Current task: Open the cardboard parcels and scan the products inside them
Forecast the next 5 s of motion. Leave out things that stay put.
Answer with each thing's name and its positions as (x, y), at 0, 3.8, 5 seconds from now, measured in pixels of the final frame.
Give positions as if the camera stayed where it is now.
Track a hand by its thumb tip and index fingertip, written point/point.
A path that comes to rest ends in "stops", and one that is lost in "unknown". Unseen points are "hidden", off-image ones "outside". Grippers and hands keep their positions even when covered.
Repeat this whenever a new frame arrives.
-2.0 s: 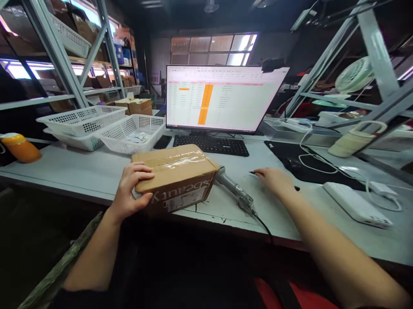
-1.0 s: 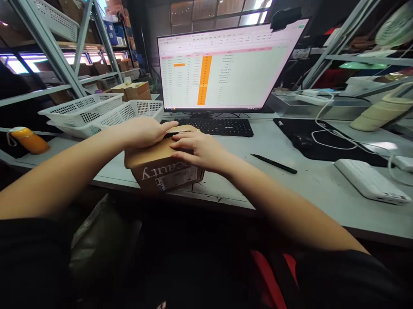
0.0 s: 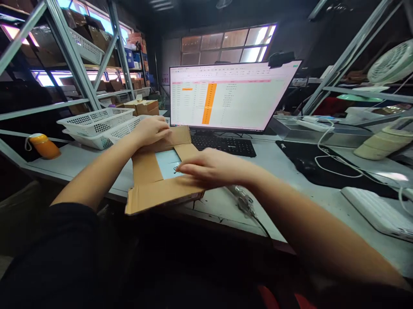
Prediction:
brown cardboard box with white lettering: (165, 172) (111, 152) (111, 152)
wide light blue product box: hidden (184, 161) (185, 177)
left hand: (170, 133)/(168, 135) (113, 180)/(101, 164) (179, 185)/(166, 163)
right hand: (178, 173)/(183, 178) (182, 170)/(183, 150) (199, 204)/(192, 192)

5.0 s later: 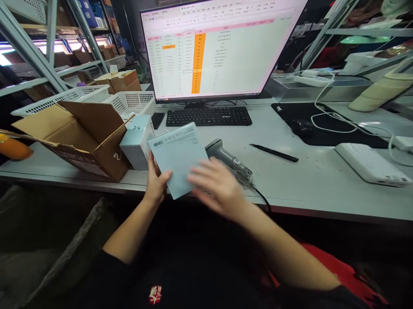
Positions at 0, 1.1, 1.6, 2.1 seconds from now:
wide light blue product box: (179, 159) (193, 147) (195, 144) (198, 144)
grey barcode scanner: (226, 158) (280, 162) (266, 161) (256, 161)
left hand: (173, 170)/(155, 147) (179, 156)/(159, 131) (188, 154)/(168, 132) (149, 159)/(111, 143)
right hand: (197, 187)/(188, 175) (267, 173)/(256, 165) unknown

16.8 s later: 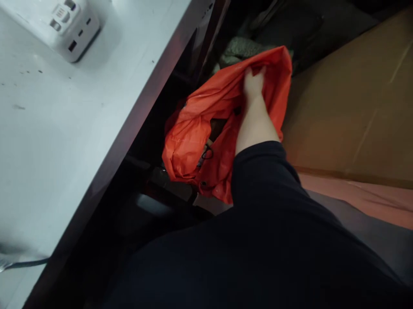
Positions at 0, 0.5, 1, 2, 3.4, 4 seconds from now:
cardboard parcel with red and white tape: hidden (200, 156) (237, 153) outside outside outside

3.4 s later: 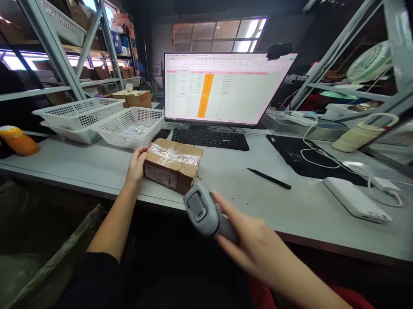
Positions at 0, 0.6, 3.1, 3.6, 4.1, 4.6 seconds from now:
grey barcode scanner: (210, 215) (238, 177) stops
black utility knife: (270, 179) hidden (200, 185) (193, 173) (213, 164) (192, 174)
cardboard parcel with red and white tape: (172, 166) (171, 163) (181, 165) (183, 165) stops
left hand: (146, 153)/(146, 150) (151, 165)/(152, 159) (176, 174)/(179, 169) (178, 165)/(180, 160) (176, 167)/(179, 162) (180, 169)/(183, 163)
right hand: (219, 227)/(214, 187) (233, 151)/(229, 153) (210, 189)/(200, 184) (200, 177)/(193, 173) (217, 168)/(208, 164) (198, 176)/(190, 172)

